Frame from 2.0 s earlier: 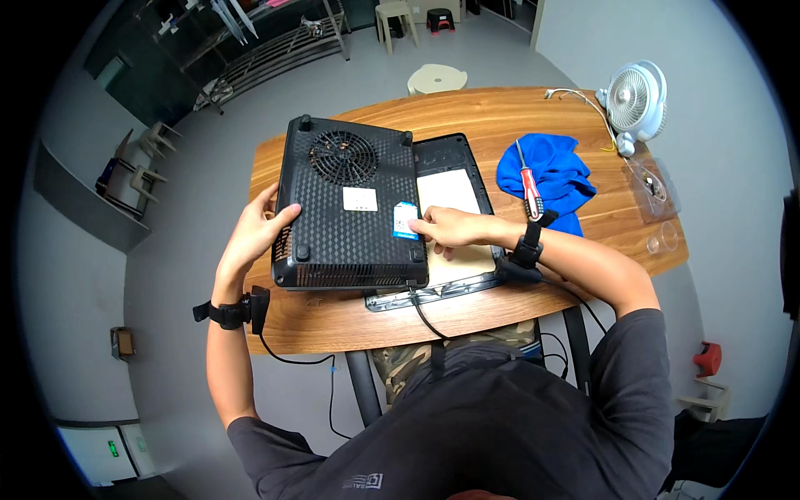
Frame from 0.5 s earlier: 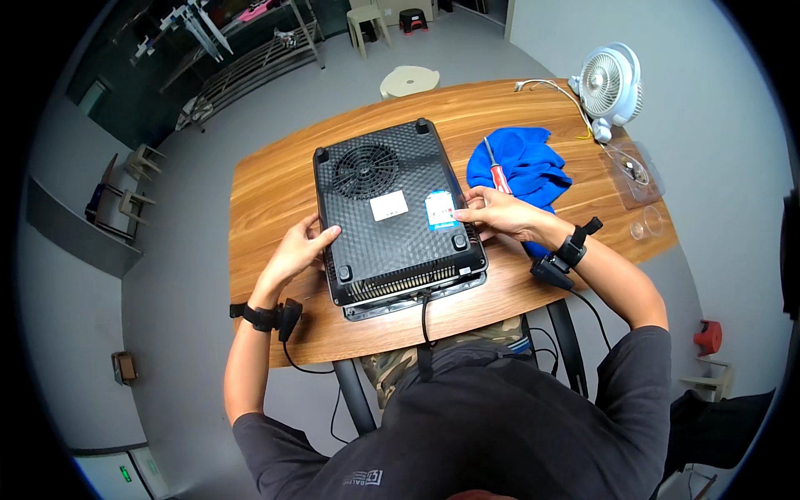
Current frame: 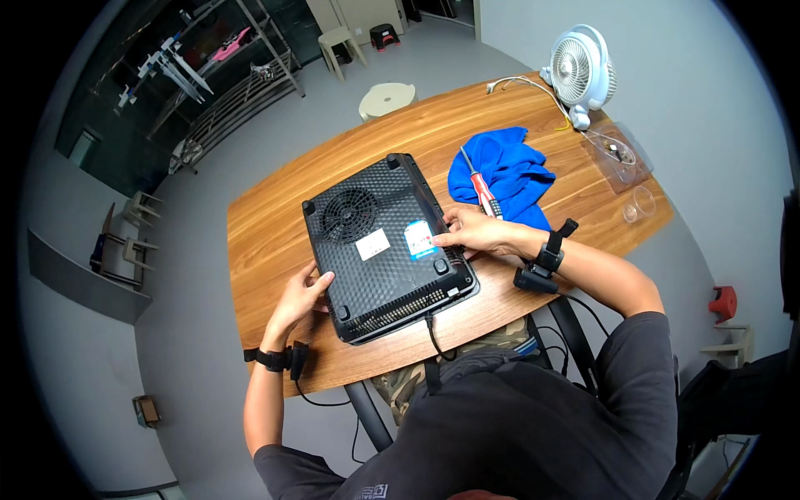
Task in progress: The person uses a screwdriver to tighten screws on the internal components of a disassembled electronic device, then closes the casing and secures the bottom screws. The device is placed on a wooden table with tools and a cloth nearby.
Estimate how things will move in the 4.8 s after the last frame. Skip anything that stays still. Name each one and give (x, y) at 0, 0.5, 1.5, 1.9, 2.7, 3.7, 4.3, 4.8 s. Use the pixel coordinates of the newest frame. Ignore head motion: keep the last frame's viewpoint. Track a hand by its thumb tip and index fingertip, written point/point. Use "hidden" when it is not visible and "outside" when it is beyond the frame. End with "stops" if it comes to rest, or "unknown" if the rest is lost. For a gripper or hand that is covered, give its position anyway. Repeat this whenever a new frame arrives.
black power cord: (435, 341) (435, 341) (435, 341) (440, 340) (483, 325) (482, 322) (477, 315) (477, 315)
left hand: (332, 274)/(319, 259) (338, 271)/(323, 258) (345, 276)/(326, 263) (421, 332)/(430, 322) (464, 320)/(462, 312) (462, 314)/(461, 308) (387, 327)/(394, 264) (394, 317)/(399, 266)
right hand: (432, 242)/(437, 232) (431, 246)/(436, 241) (434, 244)/(433, 239) (433, 243)/(435, 238) (426, 245)/(442, 243) (436, 253)/(446, 229) (439, 258)/(446, 211) (450, 260)/(450, 209)

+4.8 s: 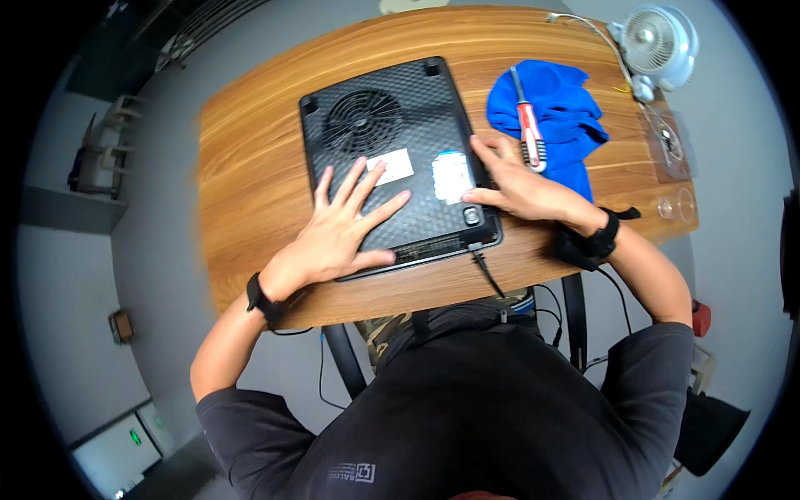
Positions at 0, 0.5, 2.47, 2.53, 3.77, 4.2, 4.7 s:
flag-pattern screwdriver: (526, 119) (526, 119) (526, 119) (526, 119) (491, 89) (430, 120) (400, 167)
small screw: hidden hidden hidden hidden hidden (293, 233) (305, 200)
left hand: (389, 259)/(405, 197) (367, 214)/(380, 176) (372, 181)/(359, 131) (369, 182)/(356, 133) (285, 254)/(283, 244) (286, 247)/(291, 236) (299, 202)/(301, 202)
right hand: (467, 200)/(477, 137) (470, 197)/(478, 140) (453, 135)/(459, 93) (452, 134)/(458, 93) (501, 106)/(497, 83) (454, 138)/(444, 110) (433, 179)/(410, 158)

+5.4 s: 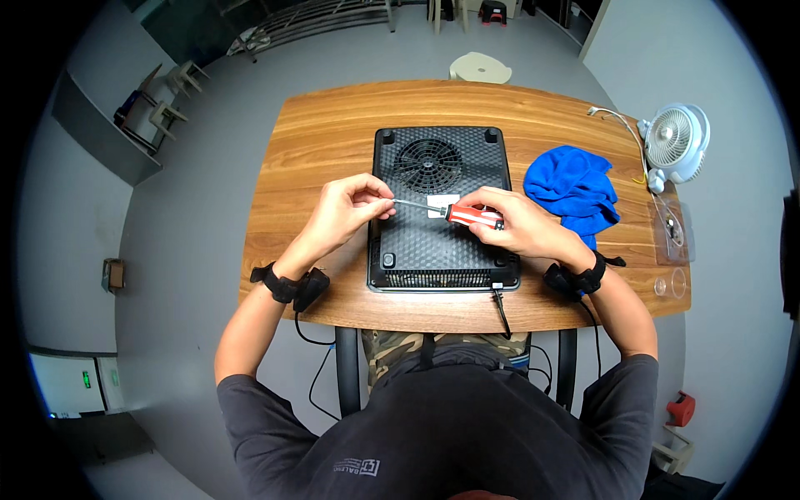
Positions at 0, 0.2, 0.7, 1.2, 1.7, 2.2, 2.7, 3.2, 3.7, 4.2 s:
black vented cooker casing: (442, 207) (442, 207) (442, 207) (441, 206) (451, 216) (458, 220) stops
flag-pattern screwdriver: (455, 214) (455, 212) (457, 210) (468, 146) (404, 86) (384, 94) (377, 98) (371, 98) (362, 99) (364, 97)
small screw: (392, 200) (392, 203) (395, 203) (393, 151) (371, 108) (363, 117) (361, 120) (360, 121) (353, 114) (355, 113)
left hand: (388, 202)/(389, 198) (388, 203)/(389, 199) (390, 207)/(392, 201) (390, 188)/(385, 145) (406, 236)/(421, 181) (411, 241)/(427, 185) stops
right hand: (475, 231)/(462, 209) (475, 231)/(464, 210) (479, 233)/(461, 201) (493, 156)/(489, 141) (420, 87)/(419, 73) (398, 94)/(395, 82) (383, 101)/(386, 87) (372, 100)/(387, 85) (370, 97)/(374, 89) (373, 95)/(378, 83)

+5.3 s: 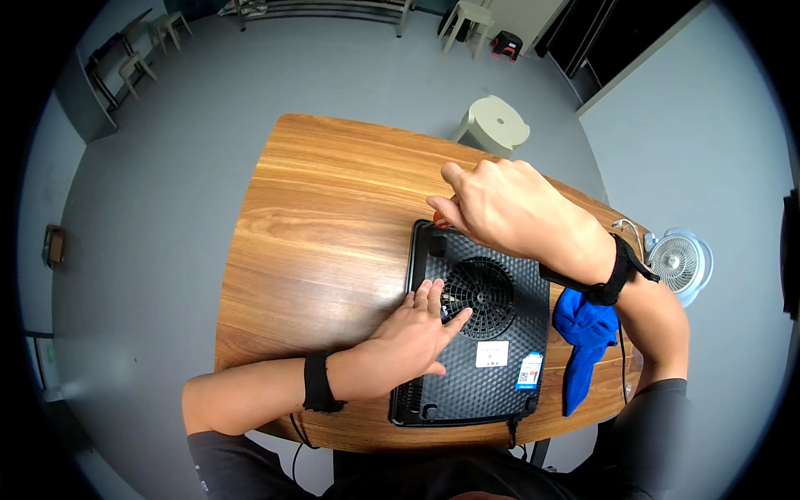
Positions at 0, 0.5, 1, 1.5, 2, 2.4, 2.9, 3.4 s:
right hand: (450, 206)/(463, 187) (447, 212)/(448, 191) (453, 202)/(457, 183) (453, 214)/(458, 189) (455, 209)/(463, 187) (452, 214)/(461, 194) (453, 210)/(459, 188) (465, 225)/(455, 176)

